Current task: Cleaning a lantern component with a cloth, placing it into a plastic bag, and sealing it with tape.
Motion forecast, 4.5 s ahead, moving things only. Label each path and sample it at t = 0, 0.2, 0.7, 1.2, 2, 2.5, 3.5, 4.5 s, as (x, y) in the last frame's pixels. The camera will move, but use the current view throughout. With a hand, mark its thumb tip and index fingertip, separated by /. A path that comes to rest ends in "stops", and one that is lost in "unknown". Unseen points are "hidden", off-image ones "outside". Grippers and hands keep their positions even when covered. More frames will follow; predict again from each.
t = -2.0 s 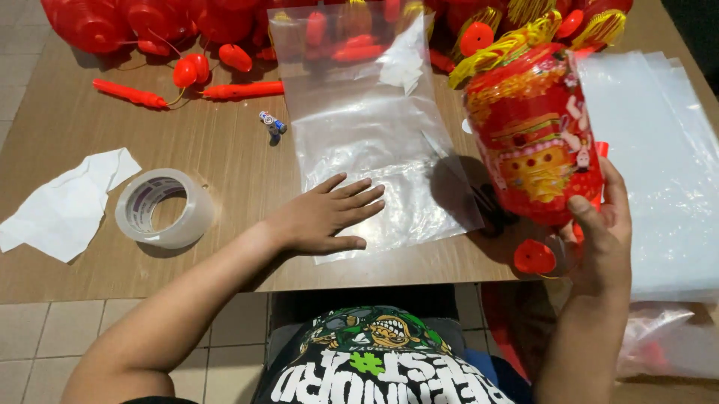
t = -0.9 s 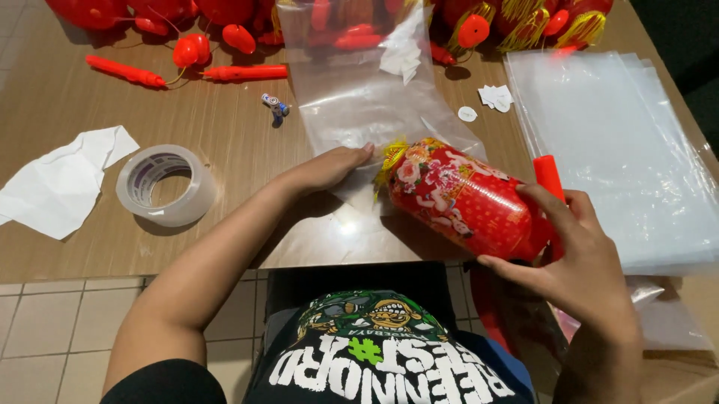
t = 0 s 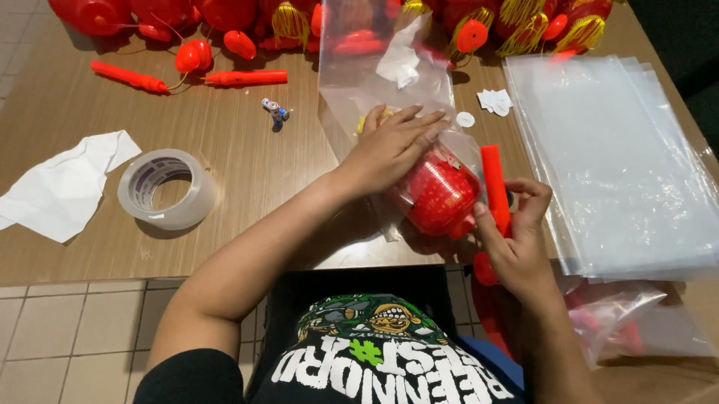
red decorated lantern with handle: (427, 180) (425, 181) (427, 175) (430, 172) (379, 98) (358, 99) (335, 111) (335, 111)
clear plastic bag: (393, 117) (391, 119) (397, 114) (407, 121) (409, 141) (373, 142) (379, 147) (358, 153)
left hand: (433, 132)/(450, 123) (426, 136)/(442, 122) (448, 147)/(456, 128) (467, 153)/(474, 134) (468, 213)/(489, 192) (396, 201)/(425, 183) (358, 217)/(373, 173) (305, 197)/(321, 157)
right hand: (487, 208)/(517, 182) (476, 221)/(489, 189) (486, 206)/(507, 184) (484, 185)/(496, 174) (386, 177)/(411, 124) (394, 108)/(402, 87) (468, 263)/(441, 252) (438, 204)/(411, 158)

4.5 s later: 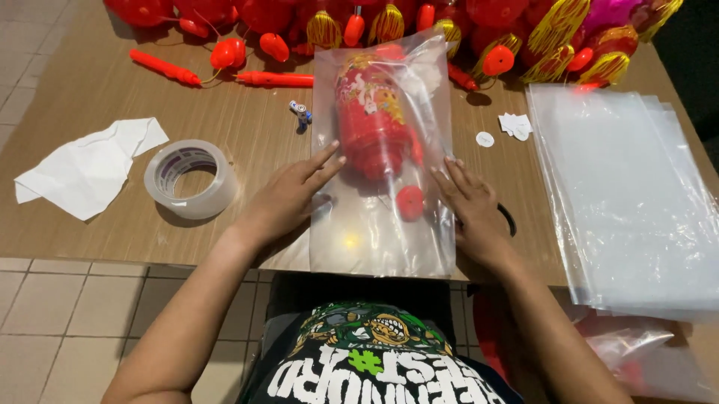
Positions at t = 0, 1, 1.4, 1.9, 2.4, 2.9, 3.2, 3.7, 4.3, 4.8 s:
red decorated lantern with handle: (373, 117) (373, 117) (381, 135) (382, 137) (385, 145) (380, 140) (377, 132) (384, 140) (385, 138) (383, 125)
clear plastic bag: (382, 159) (390, 166) (394, 144) (395, 152) (391, 170) (388, 162) (387, 152) (392, 147) stops
left hand: (325, 196)/(346, 159) (331, 200)/(343, 177) (322, 170)/(336, 182) (335, 181)/(336, 169) (335, 230)/(349, 219) (330, 217)/(339, 208) (313, 185)/(325, 189) (319, 148)/(322, 188) (353, 178)/(349, 156) (395, 189)/(401, 159)
right hand: (454, 217)/(432, 169) (461, 221)/(449, 196) (495, 198)/(474, 200) (470, 202)/(480, 196) (432, 248)/(432, 230) (431, 236)/(434, 223) (469, 219)/(451, 225) (468, 163)/(457, 190) (458, 165)/(454, 182) (476, 154)/(500, 135)

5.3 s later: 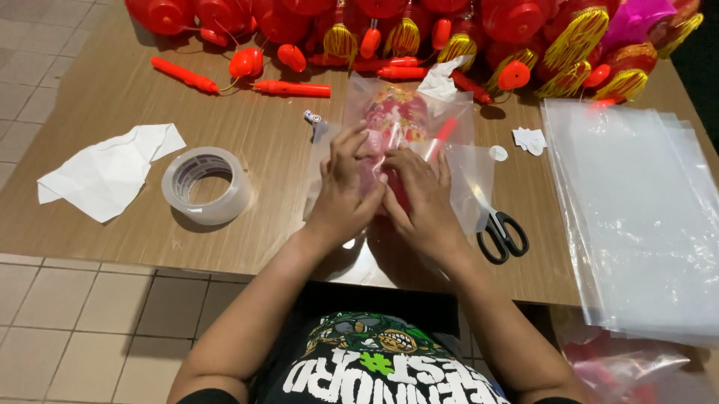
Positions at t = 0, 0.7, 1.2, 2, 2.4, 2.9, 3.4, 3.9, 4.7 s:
clear plastic bag: (402, 157) (402, 142) (386, 172) stops
roll of clear tape: (206, 185) (206, 185) (203, 183) (279, 208) (269, 212) (271, 212) (273, 211) (276, 208) (273, 204)
left hand: (379, 177)/(365, 133) (311, 115)/(293, 93) (240, 187)/(226, 166) (284, 238)/(269, 222) (266, 204)/(241, 178) (266, 177)/(266, 184) (271, 184)/(270, 186) (282, 204)/(278, 199) (274, 195)/(266, 176)
right hand: (384, 188)/(384, 164) (408, 177)/(404, 165) (391, 312)/(383, 312) (279, 236)/(279, 209) (262, 238)/(256, 223) (268, 236)/(261, 223) (264, 241)/(260, 231) (277, 231)/(272, 217) (274, 221)/(269, 214)

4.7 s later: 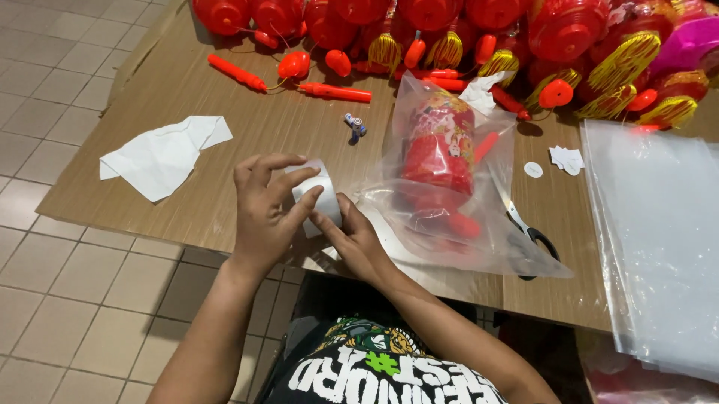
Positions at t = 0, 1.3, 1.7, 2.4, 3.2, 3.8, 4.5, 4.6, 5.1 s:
black-handled scissors: (525, 232) (525, 232) (526, 232) (662, 309) (345, 281) (391, 180) (368, 163) (364, 162) (362, 160)
left hand: (322, 187)/(317, 169) (311, 199)/(305, 151) (311, 198)/(304, 150) (319, 202)/(313, 156) (315, 186)/(303, 139) (314, 182)/(306, 150) (314, 187)/(311, 159) stops
right hand: (317, 213)/(312, 206) (550, 262)/(544, 249) (532, 264)/(540, 255) (670, 284)/(666, 270) (348, 317)/(341, 272) (411, 224)/(415, 169) (397, 196)/(384, 147) (395, 194)/(379, 146) (384, 192)/(378, 148)

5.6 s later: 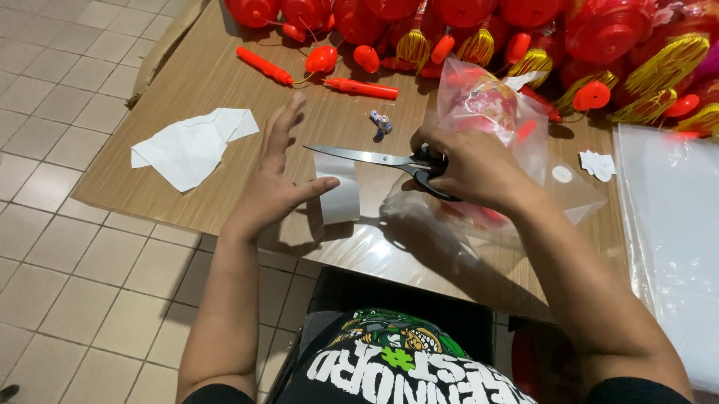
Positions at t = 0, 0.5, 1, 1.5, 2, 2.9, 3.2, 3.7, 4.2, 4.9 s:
red decorated lantern with handle: (485, 119) (485, 119) (485, 119) (485, 119) (485, 119) (502, 164) (515, 160) (523, 152) stops
clear plastic bag: (497, 146) (497, 146) (497, 146) (497, 146) (511, 164) (492, 171) (503, 168) (517, 168) (506, 165) (499, 167)
roll of clear tape: (336, 187) (337, 190) (284, 156) (299, 160) stops
black-handled scissors: (400, 163) (540, 132) (610, 192) (577, 216) (604, 213) stops
small piece of clear tape: hidden hidden hidden hidden hidden hidden hidden hidden (488, 161) (554, 144)
left hand: (342, 186)/(302, 100) (344, 201)/(295, 123) (303, 164)/(261, 89) (329, 162)/(296, 89) (414, 190)/(402, 112) (391, 182)/(362, 146) (425, 205)/(405, 175) (493, 219)/(485, 153) (484, 213)/(479, 153) (483, 216)/(475, 153)
right hand: (433, 184)/(417, 149) (494, 153)/(540, 109) (603, 216)/(625, 202) (573, 234)/(583, 222) (530, 258)/(535, 221) (543, 214)/(534, 231) (544, 218)/(535, 242) (595, 209)/(612, 214) (500, 165)/(497, 133) (583, 135)/(581, 130)

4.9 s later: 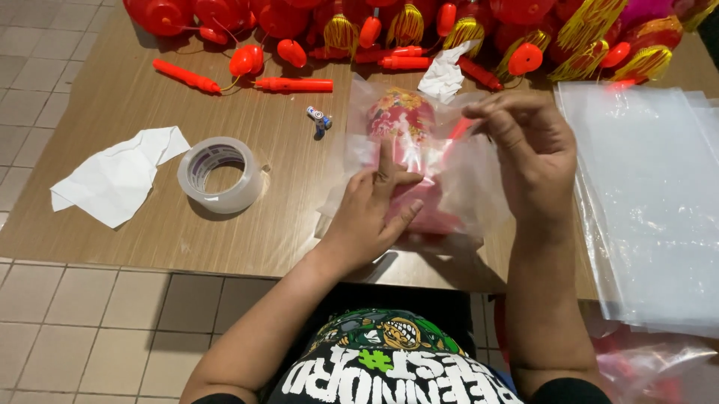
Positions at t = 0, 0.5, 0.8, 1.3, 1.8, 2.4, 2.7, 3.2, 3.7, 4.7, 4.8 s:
round white sticker: (508, 143) (508, 143) (508, 143) (508, 143) (508, 143) (508, 143) (508, 146) (486, 125) (413, 156) (401, 174) (401, 174)
small piece of clear tape: (470, 127) (415, 149) (413, 153) (408, 128) hidden hidden hidden hidden hidden hidden hidden
left hand: (421, 208)/(401, 144) (425, 218)/(408, 153) (423, 218)/(407, 151) (428, 214)/(421, 152) (426, 214)/(427, 157) (413, 214)/(406, 169) (372, 213)/(366, 180) (364, 205)/(356, 170) (348, 203)/(339, 168) (233, 194)/(228, 183) (226, 193)/(220, 184)
right hand: (495, 113)/(493, 108) (416, 150)/(425, 126) (415, 161)/(420, 133) (414, 129)/(416, 123) (424, 103)/(437, 82) (510, 144)/(513, 137) (507, 144)/(520, 144) (484, 119)/(496, 107) (412, 152)/(420, 136) (415, 301)/(395, 285) (377, 311)/(359, 294)

